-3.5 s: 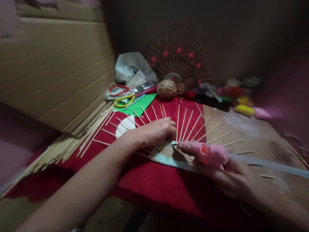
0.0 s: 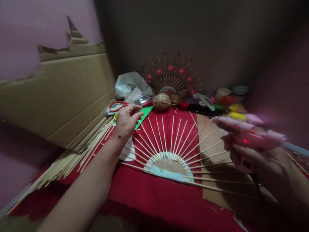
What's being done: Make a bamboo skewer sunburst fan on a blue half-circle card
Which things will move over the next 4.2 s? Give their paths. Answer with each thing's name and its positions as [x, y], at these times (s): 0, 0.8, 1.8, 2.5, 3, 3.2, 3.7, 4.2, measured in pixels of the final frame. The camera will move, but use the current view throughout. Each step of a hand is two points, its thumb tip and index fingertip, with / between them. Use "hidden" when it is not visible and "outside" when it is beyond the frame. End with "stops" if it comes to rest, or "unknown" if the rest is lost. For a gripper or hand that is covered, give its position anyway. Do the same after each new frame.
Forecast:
pink hot glue gun: hidden [248, 138] [246, 139] [254, 133] [274, 123] [271, 122] [267, 123] [256, 130]
bamboo skewer: hidden hidden hidden hidden hidden hidden [187, 116] [168, 131]
left hand: [144, 113]/[143, 110] [151, 119]/[149, 115] [158, 126]/[164, 124] [175, 125]/[176, 126] [195, 117]/[194, 117] [192, 111]/[191, 115] [191, 110]/[190, 112] [169, 126]/[168, 130]

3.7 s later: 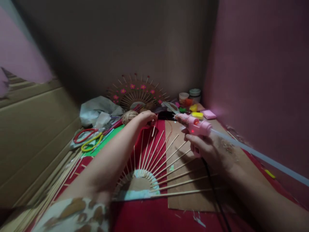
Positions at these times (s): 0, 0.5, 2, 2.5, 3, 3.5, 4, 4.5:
pink hot glue gun: [195, 126] [188, 135] [186, 135] [184, 138] [163, 163] [151, 180] [155, 179] [149, 172]
bamboo skewer: [154, 128] [133, 151] [139, 152] [138, 155] [139, 155] [139, 153] [125, 139] [131, 140]
left hand: [158, 121]/[156, 124] [134, 145]/[132, 150] [140, 146]/[140, 152] [134, 145]/[136, 149] [134, 149]/[134, 153] [142, 153]/[136, 158] [128, 146]/[125, 151] [134, 148]/[132, 152]
right hand: [187, 136]/[180, 125] [177, 144]/[172, 126] [176, 144]/[173, 126] [175, 146]/[171, 129] [158, 175]/[150, 156] [148, 195]/[137, 176] [151, 195]/[143, 179] [145, 185]/[136, 170]

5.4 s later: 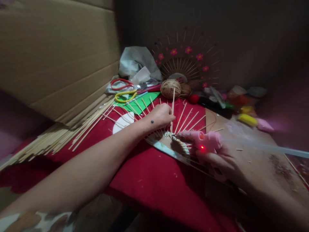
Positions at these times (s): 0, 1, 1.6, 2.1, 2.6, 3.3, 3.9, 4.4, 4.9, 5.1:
pink hot glue gun: [205, 141] [215, 141] hidden hidden [285, 165] stops
bamboo skewer: [173, 111] [173, 113] [171, 116] [171, 116] [172, 117] [178, 117] [179, 117] [179, 117] [178, 117] [175, 115]
left hand: [172, 118]/[170, 124] [174, 119]/[171, 124] [175, 123]/[174, 128] [169, 125]/[171, 125] [171, 136]/[171, 133] [171, 136]/[169, 133] [165, 132]/[168, 133] [168, 131]/[172, 130] [168, 131]/[170, 133] [169, 131]/[169, 133]
right hand: [196, 153]/[182, 137] [205, 150]/[191, 132] unknown

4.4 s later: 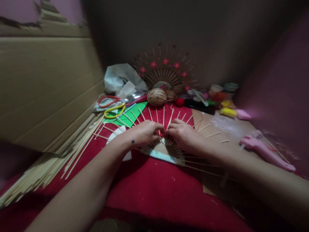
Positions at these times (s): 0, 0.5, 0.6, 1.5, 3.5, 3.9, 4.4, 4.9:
left hand: [160, 138]/[164, 136] [161, 138]/[163, 139] [161, 138]/[163, 139] [160, 138]/[161, 141] [160, 133]/[159, 137] [161, 130]/[159, 133] [164, 129]/[161, 132] [162, 123]/[160, 126]
right hand: [169, 135]/[166, 138] [172, 133]/[167, 139] [172, 131]/[167, 138] [171, 133]/[162, 137] [178, 154]/[181, 161] [169, 197]/[177, 198] [160, 207]/[173, 197] [166, 206]/[168, 201]

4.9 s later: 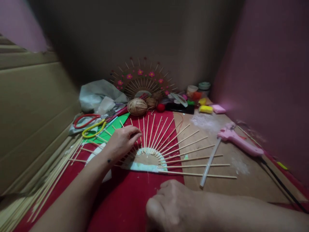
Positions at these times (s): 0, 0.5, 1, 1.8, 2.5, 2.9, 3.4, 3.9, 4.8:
pink hot glue gun: [238, 140] [238, 140] [233, 135] [234, 133] [234, 135] [243, 145] stops
left hand: [141, 134]/[141, 136] [140, 133]/[140, 135] [139, 133]/[139, 135] [140, 134]/[139, 137] [137, 131]/[134, 133] [133, 128]/[132, 131] [128, 124]/[128, 127] [122, 122]/[123, 124] [110, 122]/[111, 124]
right hand: [149, 225]/[152, 218] outside/[158, 213] [245, 144]/[233, 126] [255, 144]/[234, 127] [234, 137]/[239, 140] [175, 144]/[177, 151] [166, 162]/[163, 169] [174, 144]/[177, 148] [207, 117]/[213, 128]

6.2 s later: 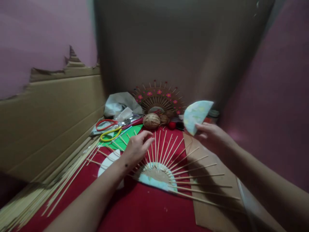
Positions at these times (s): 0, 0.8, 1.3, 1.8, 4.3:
pale blue half-circle card: [196, 115] [185, 151] [182, 157] [190, 174] hidden
left hand: [154, 138]/[154, 137] [177, 159]/[178, 153] [175, 158]/[175, 160] [173, 203]/[172, 187] unknown
right hand: [192, 124]/[190, 124] [180, 169]/[174, 168] [176, 172]/[171, 174] [214, 183]/[199, 162] unknown

